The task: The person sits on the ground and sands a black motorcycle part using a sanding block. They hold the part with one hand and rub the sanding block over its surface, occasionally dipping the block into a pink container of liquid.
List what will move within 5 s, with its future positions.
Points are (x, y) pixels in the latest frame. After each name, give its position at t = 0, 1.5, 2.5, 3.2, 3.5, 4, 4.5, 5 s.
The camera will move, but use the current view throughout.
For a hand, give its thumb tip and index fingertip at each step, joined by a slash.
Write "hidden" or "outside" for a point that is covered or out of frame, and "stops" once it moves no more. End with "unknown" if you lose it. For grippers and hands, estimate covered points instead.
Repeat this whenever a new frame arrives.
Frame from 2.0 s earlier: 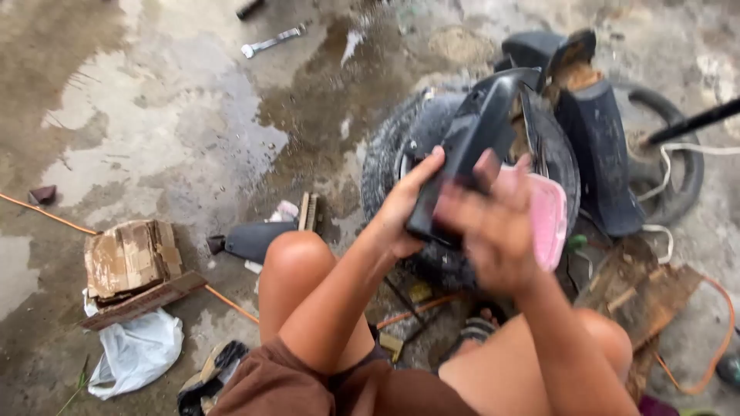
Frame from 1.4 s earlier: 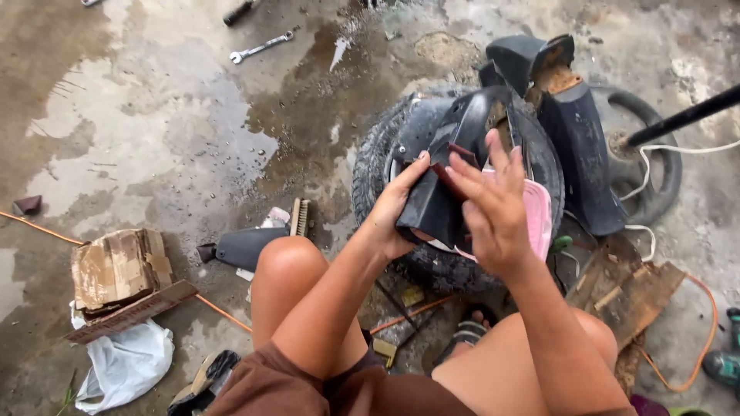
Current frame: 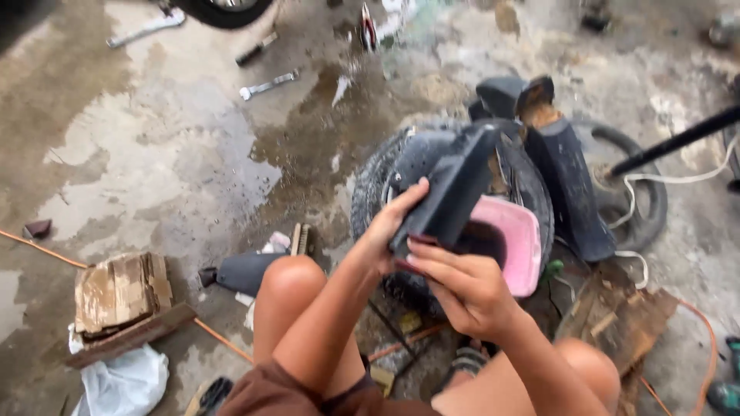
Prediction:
black plastic motorcycle cover: (451, 191) (444, 190) (415, 151) (421, 158) (410, 155) (420, 155) (423, 158) (428, 158)
folded dark red sandpaper block: (419, 250) (474, 190) (440, 213) (436, 212) (432, 216) (440, 215) (486, 207) (455, 232)
left hand: (427, 171)/(440, 207) (430, 171)/(437, 204) (397, 154)/(399, 152) (403, 160)/(403, 157) (393, 158)/(394, 157) (401, 158)/(403, 159) (388, 157)/(414, 161) (404, 169)/(417, 150)
right hand: (426, 274)/(406, 262) (481, 206)/(468, 201) (440, 236)/(433, 207) (441, 235)/(433, 206) (433, 237)/(427, 210) (448, 234)/(440, 203) (500, 216)/(483, 197) (444, 246)/(445, 223)

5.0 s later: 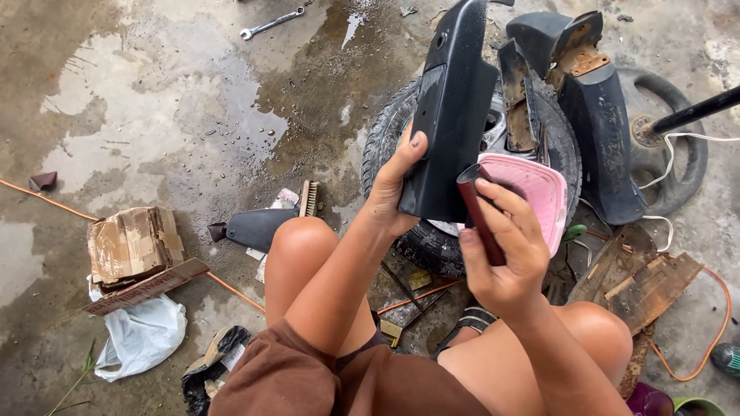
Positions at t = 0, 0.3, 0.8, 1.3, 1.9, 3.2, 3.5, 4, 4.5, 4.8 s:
black plastic motorcycle cover: (451, 118) (434, 99) (432, 110) (423, 104) (401, 97) (407, 102) (428, 107) (393, 102) (395, 94) (385, 90)
folded dark red sandpaper block: (481, 208) (469, 194) (474, 183) (471, 178) (464, 196) (490, 206) (477, 199) (458, 208) (454, 211) (452, 211)
left hand: (423, 131)/(438, 107) (439, 136)/(435, 125) (454, 148)/(440, 138) (444, 138)/(431, 131) (421, 118)/(420, 125) (399, 136)/(423, 129) (438, 151)/(441, 139) (409, 128)/(414, 125) (414, 130)/(410, 119) (396, 117)/(399, 118)
right hand: (467, 225)/(470, 198) (461, 210)/(460, 182) (474, 203)/(462, 169) (470, 199)/(461, 167) (460, 220)/(451, 183) (492, 232)/(479, 197) (472, 226)/(462, 185) (431, 246)/(447, 191) (421, 254)/(445, 194) (421, 256)/(441, 197)

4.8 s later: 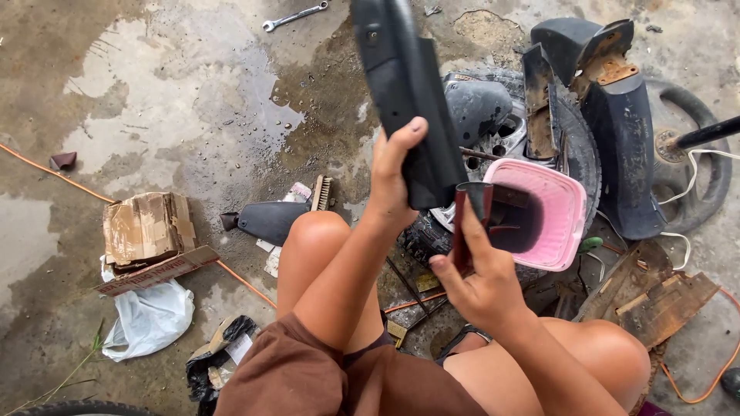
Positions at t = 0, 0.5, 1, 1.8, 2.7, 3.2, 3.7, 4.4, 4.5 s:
black plastic motorcycle cover: (412, 90) (447, 101) (457, 108) (442, 100) (423, 101) (468, 99) (513, 116) (499, 114) (479, 109)
folded dark red sandpaper block: (471, 216) (492, 195) (503, 185) (486, 190) (494, 214) (504, 178) (514, 211) (508, 214) (505, 214)
left hand: (422, 118)/(424, 120) (460, 144)/(451, 133) (469, 151)/(461, 139) (447, 139)/(448, 132) (406, 131)/(437, 122) (487, 157)/(468, 132) (519, 177)/(496, 154) (510, 172)/(491, 150) (491, 155)/(478, 147)
right hand: (437, 259)/(461, 201) (460, 234)/(485, 173) (467, 229)/(500, 161) (451, 234)/(480, 171) (477, 243)/(484, 198) (497, 213)/(494, 169) (529, 203)/(495, 186) (443, 265)/(491, 194) (427, 278)/(501, 206)

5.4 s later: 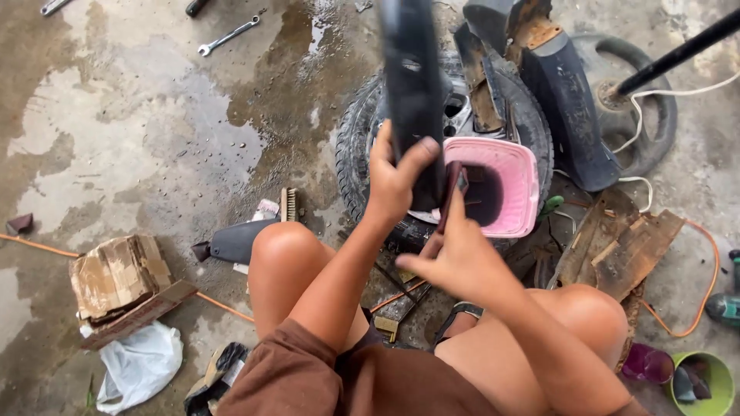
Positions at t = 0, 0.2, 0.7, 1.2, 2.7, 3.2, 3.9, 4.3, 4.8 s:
black plastic motorcycle cover: (414, 90) (418, 95) (415, 92) (395, 105) (432, 107) (410, 107) (372, 97) (412, 104) (397, 103)
folded dark red sandpaper block: (454, 191) (457, 189) (459, 196) (467, 173) (472, 160) (448, 173) (421, 191) (454, 162) (444, 168)
left hand: (430, 143)/(419, 129) (435, 148)/(423, 133) (430, 139)/(421, 127) (390, 141)/(409, 132) (435, 140)/(446, 139) (407, 134)/(425, 138) (370, 120)/(394, 121) (411, 140)/(424, 137) (406, 127)/(418, 140)
right hand: (398, 267)/(445, 187) (400, 261)/(450, 191) (391, 269)/(454, 191) (427, 228)/(450, 146) (411, 233)/(470, 146) (400, 257)/(447, 156) (388, 271)/(419, 177) (427, 226)/(454, 156) (408, 246)/(450, 161)

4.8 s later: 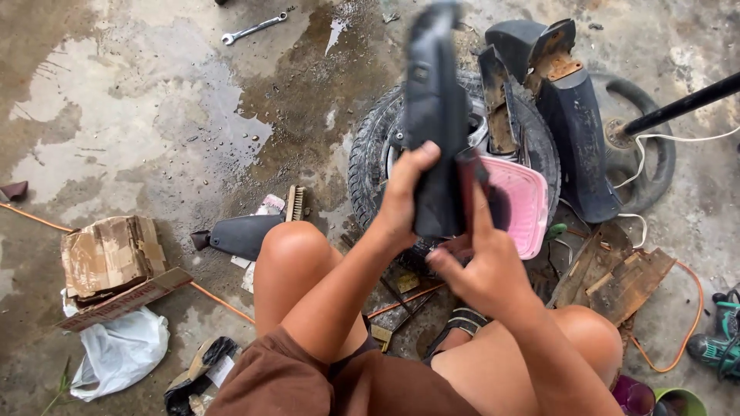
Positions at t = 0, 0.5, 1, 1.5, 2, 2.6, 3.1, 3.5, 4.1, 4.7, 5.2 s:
black plastic motorcycle cover: (436, 118) (418, 113) (420, 110) (427, 119) (444, 119) (431, 116) (433, 129) (406, 144) (426, 148) (440, 156) (440, 158)
folded dark red sandpaper block: (471, 185) (456, 196) (454, 199) (478, 201) (482, 192) (471, 189) (474, 181) (437, 194) (444, 195) (458, 180) (463, 187)
left hand: (444, 141)/(451, 155) (419, 139)/(437, 141) (413, 135)/(435, 138) (400, 124)/(437, 131) (423, 154)/(448, 146) (441, 132)/(429, 117) (451, 135)/(421, 124) (418, 149)/(395, 129) (429, 152)/(415, 138) (446, 164)/(420, 141) (448, 165)/(421, 140)
right hand: (429, 257)/(474, 179) (418, 270)/(457, 186) (417, 269)/(450, 186) (448, 255)/(476, 188) (469, 237)/(478, 181) (454, 217)/(464, 175) (480, 192)/(472, 176) (419, 218)/(433, 185) (397, 249)/(446, 182) (422, 248)/(461, 179) (426, 257)/(464, 186)

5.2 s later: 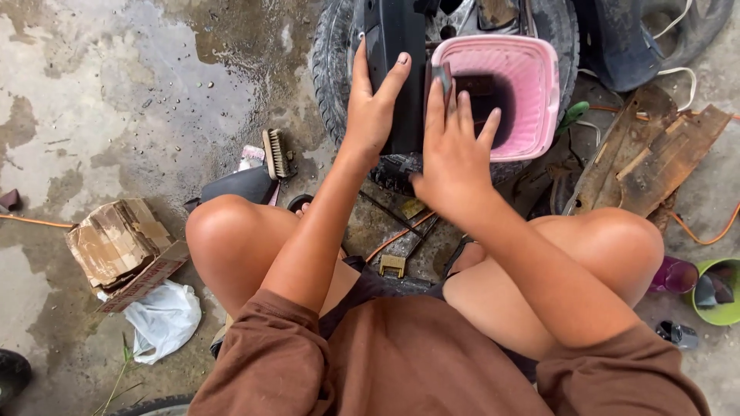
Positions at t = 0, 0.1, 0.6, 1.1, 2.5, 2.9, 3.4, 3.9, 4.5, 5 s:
black plastic motorcycle cover: (395, 52) (385, 44) (394, 48) (396, 45) (402, 51) (393, 40) (380, 32) (395, 37) (360, 33) (367, 29)
folded dark red sandpaper block: (438, 86) (424, 111) (430, 112) (424, 110) (438, 72) (477, 61) (407, 95) (421, 84) (399, 103) (403, 94)
left hand: (402, 60)/(370, 34) (388, 50)/(361, 27) (399, 56)/(369, 34) (398, 50)/(368, 31) (402, 37)/(396, 15) (378, 34)/(378, 13) (373, 30)/(364, 10) (394, 45)/(376, 20) (352, 29)/(347, 11) (361, 29)/(354, 6)
right hand: (412, 181)/(439, 83) (404, 200)/(426, 109) (411, 198)/(432, 111) (404, 205)/(425, 110) (408, 166)/(435, 61) (426, 147)/(477, 32) (363, 189)/(407, 82) (382, 154)/(423, 68) (375, 168)/(401, 92) (382, 162)/(406, 81)

